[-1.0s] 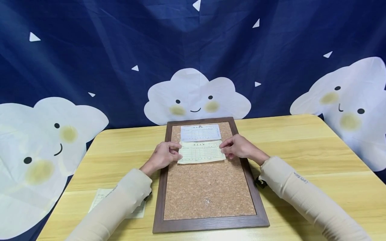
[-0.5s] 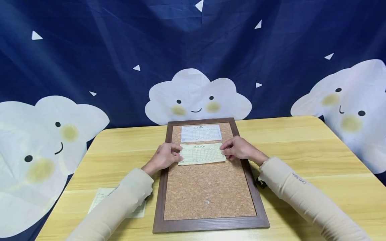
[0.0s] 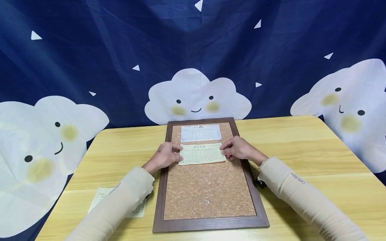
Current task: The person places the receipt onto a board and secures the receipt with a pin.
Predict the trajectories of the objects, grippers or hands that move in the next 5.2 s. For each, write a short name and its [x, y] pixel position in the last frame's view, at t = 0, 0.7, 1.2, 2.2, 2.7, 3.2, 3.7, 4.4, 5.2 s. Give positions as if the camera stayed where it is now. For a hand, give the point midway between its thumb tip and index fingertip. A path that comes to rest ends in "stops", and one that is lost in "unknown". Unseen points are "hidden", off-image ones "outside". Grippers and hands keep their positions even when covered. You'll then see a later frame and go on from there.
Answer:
right hand: [221, 152] [221, 153] [221, 153] [227, 150] [236, 146] [243, 150] [254, 153] [264, 162] [269, 170]

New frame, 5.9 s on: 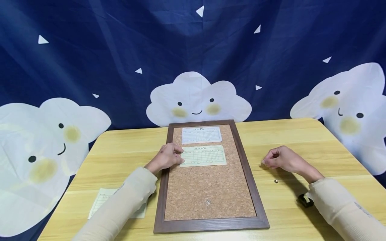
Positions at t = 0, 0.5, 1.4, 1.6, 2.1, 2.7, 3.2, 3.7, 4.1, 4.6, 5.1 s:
small metal pin: [262, 163] [258, 159] [251, 157] [250, 156] [246, 151] [239, 147] [234, 144] [230, 141] [226, 140] [220, 139] [215, 139]
right hand: [264, 165] [259, 160] [253, 158] [252, 157] [246, 153] [239, 149] [234, 146] [229, 143] [226, 141] [221, 140] [216, 140]

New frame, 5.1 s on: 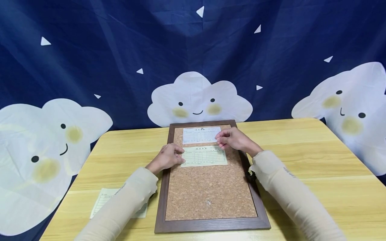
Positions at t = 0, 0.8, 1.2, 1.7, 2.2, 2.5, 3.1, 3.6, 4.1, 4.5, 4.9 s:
small metal pin: [216, 139] [210, 140] [207, 141] [204, 142] [203, 144] stops
right hand: [217, 140] [210, 141] [207, 142] [205, 143] [203, 145] stops

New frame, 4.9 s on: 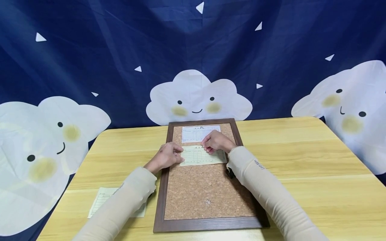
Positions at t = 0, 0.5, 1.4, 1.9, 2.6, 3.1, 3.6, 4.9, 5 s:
left hand: [182, 156] [182, 156] [182, 157] [182, 157] [182, 156] [182, 156] [178, 155] [154, 163] [153, 165]
right hand: [201, 146] [202, 147] [202, 147] [202, 147] [203, 148] [203, 147] [206, 147] [228, 157] [230, 158]

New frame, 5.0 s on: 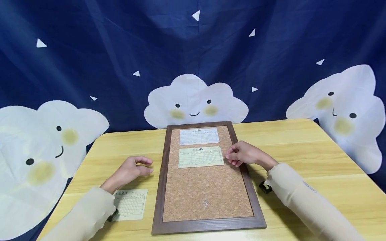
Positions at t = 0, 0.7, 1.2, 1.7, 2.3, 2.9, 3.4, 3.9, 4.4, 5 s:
pale yellow paper receipt: [122, 205] [122, 205] [122, 205] [122, 205] [118, 205] [118, 205] [120, 203] [119, 199] [119, 193] [125, 188]
left hand: [151, 167] [139, 178] [131, 182] [121, 185] [106, 190] [98, 196] [99, 195] [97, 189] [97, 183] [101, 178]
right hand: [227, 159] [235, 165] [239, 168] [243, 172] [245, 173] [245, 173] [244, 173] [245, 173] [244, 172] [240, 169]

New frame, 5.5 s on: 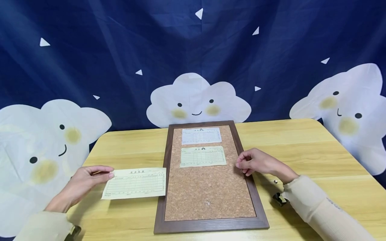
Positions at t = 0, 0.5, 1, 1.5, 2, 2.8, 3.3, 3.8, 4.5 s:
pale yellow paper receipt: [136, 183] [144, 178] [151, 174] [158, 173] [163, 171] [175, 169] [178, 169] [183, 169] [193, 170]
left hand: [111, 174] [119, 169] [127, 167] [132, 165] [136, 163] [149, 162] [151, 161] [156, 161] [166, 162]
right hand: [237, 168] [231, 163] [226, 160] [221, 160] [217, 161] [211, 164] [206, 166] [209, 167] [219, 168]

